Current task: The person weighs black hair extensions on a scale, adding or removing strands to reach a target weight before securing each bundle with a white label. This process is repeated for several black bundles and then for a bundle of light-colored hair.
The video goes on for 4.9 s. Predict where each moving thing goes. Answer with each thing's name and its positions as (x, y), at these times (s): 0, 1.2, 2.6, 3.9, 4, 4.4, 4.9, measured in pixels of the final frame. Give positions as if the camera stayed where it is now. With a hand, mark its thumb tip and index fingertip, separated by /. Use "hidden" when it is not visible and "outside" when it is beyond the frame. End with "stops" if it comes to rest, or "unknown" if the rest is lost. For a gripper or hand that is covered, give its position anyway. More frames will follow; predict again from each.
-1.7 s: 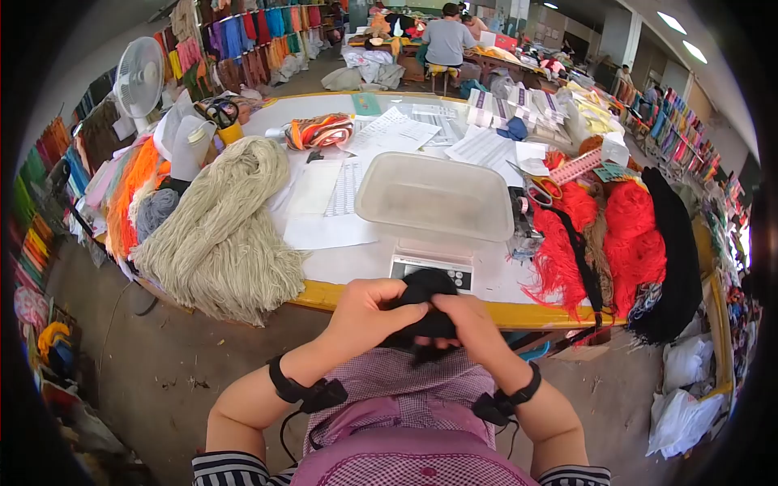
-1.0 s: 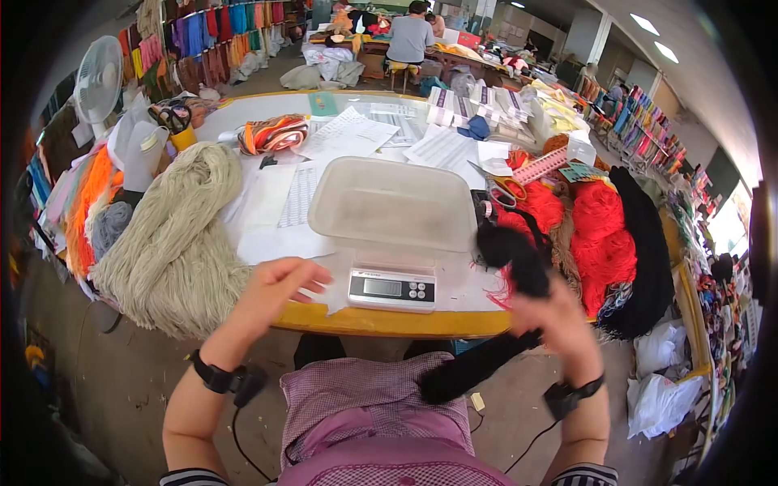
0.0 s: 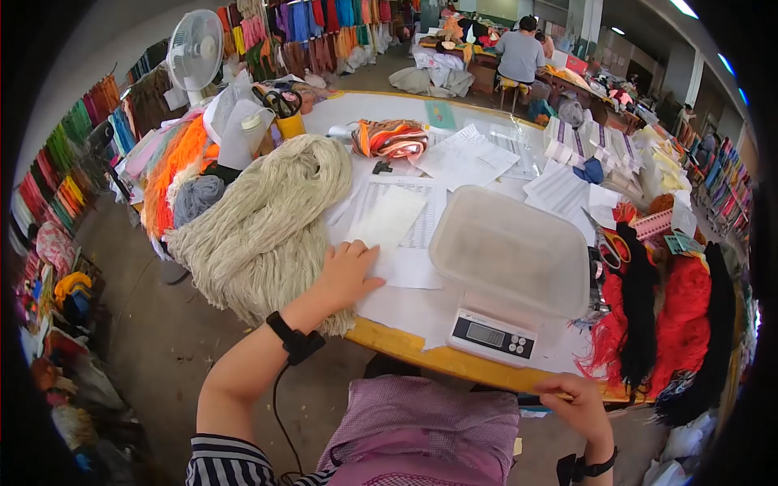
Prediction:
white label sheet: (388, 220) (377, 281) (507, 373) (549, 377) (546, 379) (539, 378) (528, 385)
left hand: (380, 286)/(374, 253) (327, 301)/(325, 297) (458, 386)/(474, 352) (496, 392)/(506, 382) (495, 388)/(503, 383) (497, 378)/(502, 373) (490, 367)/(498, 361)
right hand: (543, 401)/(542, 388) (418, 395)/(414, 384) (542, 382)/(533, 382) (586, 360)/(574, 357) (583, 360)/(571, 357) (575, 361)/(563, 358) (563, 368)/(549, 366)

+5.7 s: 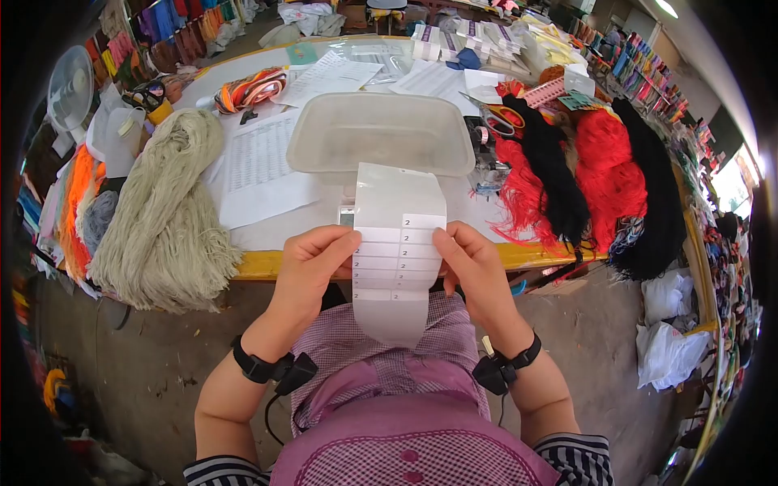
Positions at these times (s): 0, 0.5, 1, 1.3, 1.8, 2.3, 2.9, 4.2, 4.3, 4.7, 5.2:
white label sheet: (396, 253) (390, 244) (389, 251) (383, 255) (383, 255) (478, 229) (484, 236) (482, 235) (480, 234) (480, 234) (487, 234)
black tape dispenser: (484, 153) (484, 153) (484, 153) (484, 153) (484, 153) (484, 153) (487, 144) (481, 142) (481, 142) (497, 142) (504, 145)
left hand: (354, 237)/(363, 236) (346, 229)/(356, 230) (346, 226)/(356, 228) (338, 220)/(348, 222) (338, 222)/(348, 224) (388, 259)/(400, 249) (468, 298)/(483, 263) (459, 300)/(481, 265) (458, 300)/(480, 266) (458, 299)/(479, 266) (465, 296)/(486, 262)
right hand: (439, 233)/(431, 243) (426, 250)/(424, 252) (424, 255)/(421, 254) (415, 273)/(413, 260) (416, 274)/(414, 261) (498, 239)/(505, 216) (494, 177)/(511, 164) (482, 174)/(490, 159) (483, 172)/(491, 161) (511, 161)/(515, 153) (520, 181)/(528, 167)

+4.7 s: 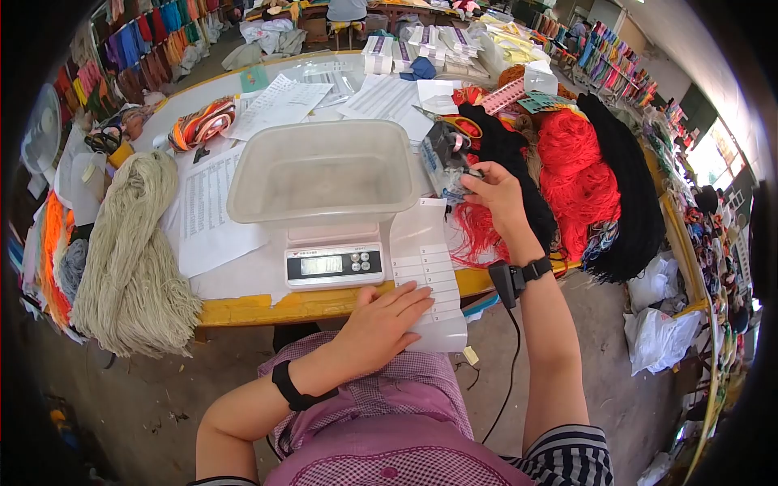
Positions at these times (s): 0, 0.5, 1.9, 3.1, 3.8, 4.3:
white label sheet: (425, 273) (434, 272) (445, 278) (438, 288) stops
black tape dispenser: (447, 162) (450, 169) (436, 199) stops
light beige hair bundle: (119, 231) (119, 231) (119, 231) (113, 254) (180, 275) (182, 277)
left hand: (414, 336)/(432, 302) (420, 332)/(439, 296) (380, 346)/(381, 339) (122, 308)/(105, 289) (227, 388)/(215, 369) (163, 373)/(155, 367)
right hand: (463, 181)/(469, 171) (471, 207)/(478, 190) (450, 295)/(457, 270) (331, 312)/(315, 286) (213, 321)/(201, 329) (295, 369)/(281, 340)

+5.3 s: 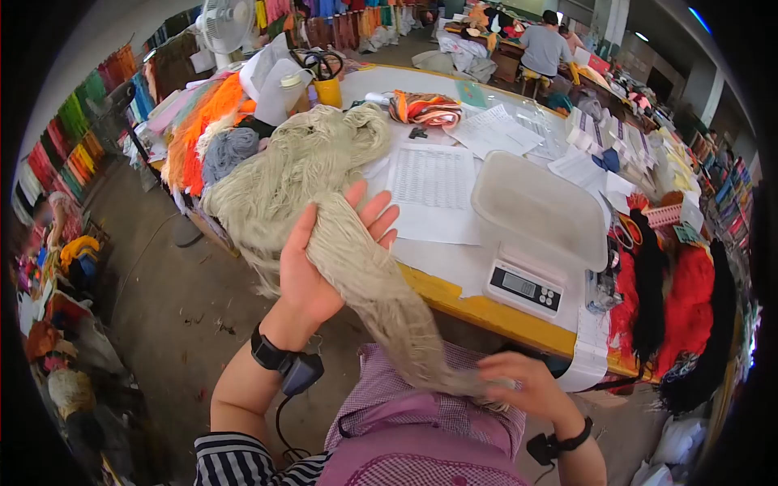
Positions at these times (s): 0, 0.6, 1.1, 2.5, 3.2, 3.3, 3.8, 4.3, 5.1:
light beige hair bundle: (362, 270) (387, 265) (277, 213) (399, 281) (505, 305) (508, 308) (525, 314) (508, 327) (481, 333)
left hand: (310, 204)/(363, 185) (362, 244)/(426, 222) (163, 156)/(214, 120) (326, 131)/(430, 151) (423, 207)/(489, 229) (436, 212)/(497, 246) (486, 237)/(519, 258) (489, 293)/(503, 298) (363, 235)/(354, 272)
right hand: (489, 393)/(483, 375) (453, 340)/(469, 337) (483, 377)/(489, 366) (488, 352)/(486, 332) (497, 313)/(500, 287) (518, 308)/(513, 290) (524, 303)/(509, 283) (549, 296)/(535, 285) (546, 341)/(522, 317)

